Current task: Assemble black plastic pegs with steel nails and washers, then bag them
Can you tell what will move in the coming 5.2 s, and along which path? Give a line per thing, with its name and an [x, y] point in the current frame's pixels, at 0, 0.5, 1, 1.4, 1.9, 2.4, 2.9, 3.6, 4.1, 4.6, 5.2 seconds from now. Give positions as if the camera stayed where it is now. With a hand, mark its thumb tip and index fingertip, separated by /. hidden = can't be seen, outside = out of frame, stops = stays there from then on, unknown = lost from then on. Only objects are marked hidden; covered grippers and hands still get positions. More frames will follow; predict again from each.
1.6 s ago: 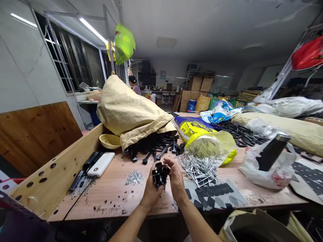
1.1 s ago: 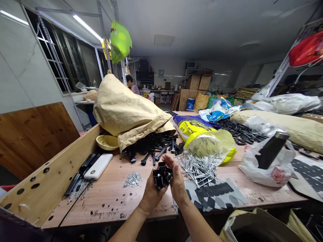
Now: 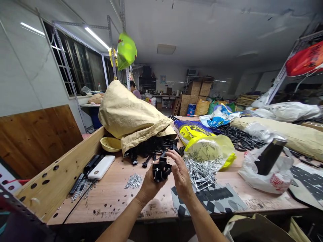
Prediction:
bunch of black plastic pegs with nails: [161, 171] [156, 174] [158, 171] [159, 171] [159, 176] [158, 171] [160, 173] [154, 172] [152, 176] [155, 177] [154, 173]
left hand: [165, 176]/[160, 160] [165, 176]/[164, 163] [166, 177]/[160, 164] [167, 180]/[161, 169] [169, 183]/[166, 173] [169, 180]/[163, 168] [170, 181]/[168, 168] [163, 179]/[159, 166] [161, 182]/[155, 164] [162, 186]/[157, 165] [162, 177]/[153, 160]
right hand: [173, 164]/[166, 154] [155, 170]/[151, 158] [167, 161]/[161, 151] [174, 163]/[165, 157] [163, 167]/[159, 163] [164, 169]/[162, 168] [162, 170]/[158, 170] [158, 172]/[155, 174] [157, 180]/[155, 184] [163, 183]/[157, 187] [170, 186]/[169, 166]

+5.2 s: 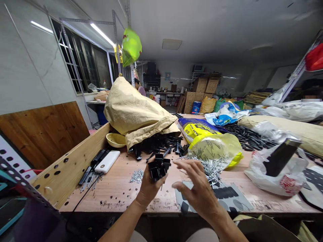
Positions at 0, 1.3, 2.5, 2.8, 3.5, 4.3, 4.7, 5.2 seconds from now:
bunch of black plastic pegs with nails: [158, 168] [177, 172] [170, 168] stops
black plastic peg with steel nail: hidden hidden [162, 179] [162, 178] [164, 200] [171, 211] [170, 214] [172, 217]
small steel washer: hidden hidden hidden hidden [150, 189] [158, 199] [157, 203] [159, 204]
left hand: [167, 172]/[158, 155] [178, 188]/[177, 159] [135, 184]/[138, 182] [138, 181]/[140, 183] [152, 189]/[150, 192] [161, 197]/[157, 200] [160, 200]/[156, 205] [160, 202]/[158, 199]
right hand: [174, 181]/[174, 161] [188, 176]/[187, 170] [160, 177]/[161, 177] [160, 176]/[160, 177] [159, 199]/[157, 200] [166, 207]/[163, 211] [163, 210]/[163, 218] [163, 209]/[164, 220]

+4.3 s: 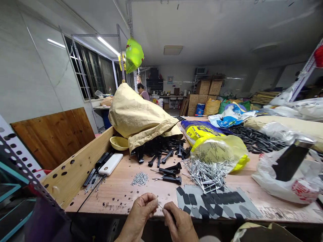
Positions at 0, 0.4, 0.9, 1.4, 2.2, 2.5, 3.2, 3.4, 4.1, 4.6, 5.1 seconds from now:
black plastic peg with steel nail: [171, 215] [170, 218] [171, 221] [173, 227] [191, 212] [225, 226] hidden hidden hidden hidden hidden
black plastic peg with steel nail: hidden hidden hidden hidden hidden hidden [167, 178] [165, 180] [162, 198] [167, 205] [169, 216]
small steel washer: [157, 202] [157, 206] [158, 207] [164, 210] hidden hidden hidden hidden hidden hidden hidden
small steel washer: hidden hidden hidden hidden hidden hidden hidden hidden [150, 189] [156, 196] [160, 203]
left hand: [160, 200]/[157, 203] [159, 203]/[155, 208] [160, 205]/[157, 203] [165, 203]/[164, 206] [155, 202]/[153, 195] [140, 193]/[140, 188] [138, 185]/[141, 187] [138, 184]/[138, 185] [152, 189]/[149, 190] [157, 194]/[155, 195] [160, 201]/[159, 203]
right hand: [165, 210]/[163, 215] [163, 214]/[163, 222] [162, 213]/[164, 225] [164, 214]/[163, 223] [188, 209]/[189, 215] [220, 221]/[219, 225] [172, 188]/[171, 186] [163, 181]/[162, 179] [160, 197]/[155, 195] [164, 204]/[161, 205] [163, 206]/[164, 215]

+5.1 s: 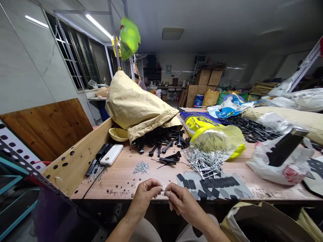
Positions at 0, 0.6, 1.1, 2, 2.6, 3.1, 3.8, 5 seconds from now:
black plastic peg with steel nail: [172, 200] [185, 225] [215, 182] [242, 215] hidden hidden hidden hidden
black plastic peg with steel nail: hidden hidden hidden hidden hidden [165, 158] [164, 187] [192, 217]
small steel washer: hidden hidden hidden hidden hidden [141, 171] [150, 177] hidden
left hand: [162, 187]/[161, 188] [163, 185]/[161, 175] [162, 180]/[158, 171] [139, 177]/[140, 173] [141, 173]/[143, 175] [141, 171]/[140, 173] [152, 177]/[150, 179] [163, 184]/[158, 168]
right hand: [165, 191]/[166, 199] [166, 190]/[166, 196] [210, 178]/[209, 179] [236, 214]/[236, 217] [171, 166]/[171, 166] [159, 157]/[158, 158] [161, 185]/[157, 187] [174, 189]/[173, 198]

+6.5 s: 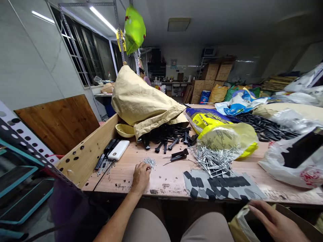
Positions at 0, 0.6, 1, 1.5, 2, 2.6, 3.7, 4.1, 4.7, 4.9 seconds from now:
black plastic peg with steel nail: hidden [174, 160] [172, 164] [173, 178] [175, 187] [175, 188] [177, 189] stops
small steel washer: hidden hidden [154, 164] [161, 172] [165, 182] [166, 181] hidden hidden [172, 185] [172, 182]
left hand: [149, 170]/[152, 170] [151, 167]/[152, 168] [157, 165]/[154, 165] [162, 172]/[159, 173] [167, 180]/[164, 184] [169, 178]/[165, 185] unknown
right hand: [241, 204]/[238, 202] [171, 164]/[170, 163] [169, 164]/[166, 165] [169, 177]/[167, 179] [170, 185]/[169, 189] [171, 185]/[170, 190] [173, 187]/[173, 191] [172, 187]/[173, 192] [176, 185]/[174, 193] [172, 185]/[173, 192]

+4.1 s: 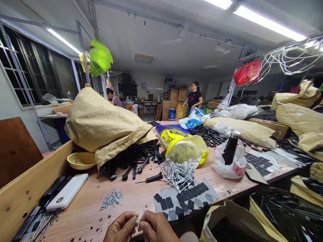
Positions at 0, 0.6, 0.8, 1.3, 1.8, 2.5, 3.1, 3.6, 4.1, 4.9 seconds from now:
black plastic peg with steel nail: [144, 226] [145, 231] [145, 229] [145, 229] [206, 197] [180, 239] hidden hidden hidden hidden
black plastic peg with steel nail: [153, 178] [153, 178] [153, 178] [153, 178] [153, 178] [153, 178] [153, 178] [150, 182] [138, 194] [142, 237]
small steel washer: hidden hidden hidden hidden hidden hidden hidden hidden [118, 196] [133, 231]
right hand: [139, 226]/[141, 233] [141, 222]/[141, 234] [138, 223]/[141, 233] [137, 222]/[140, 233] [201, 195]/[200, 197] [159, 214]/[163, 221] [214, 218]/[214, 216] [146, 185]/[145, 183] [136, 194]/[132, 196] [134, 233]/[140, 241]

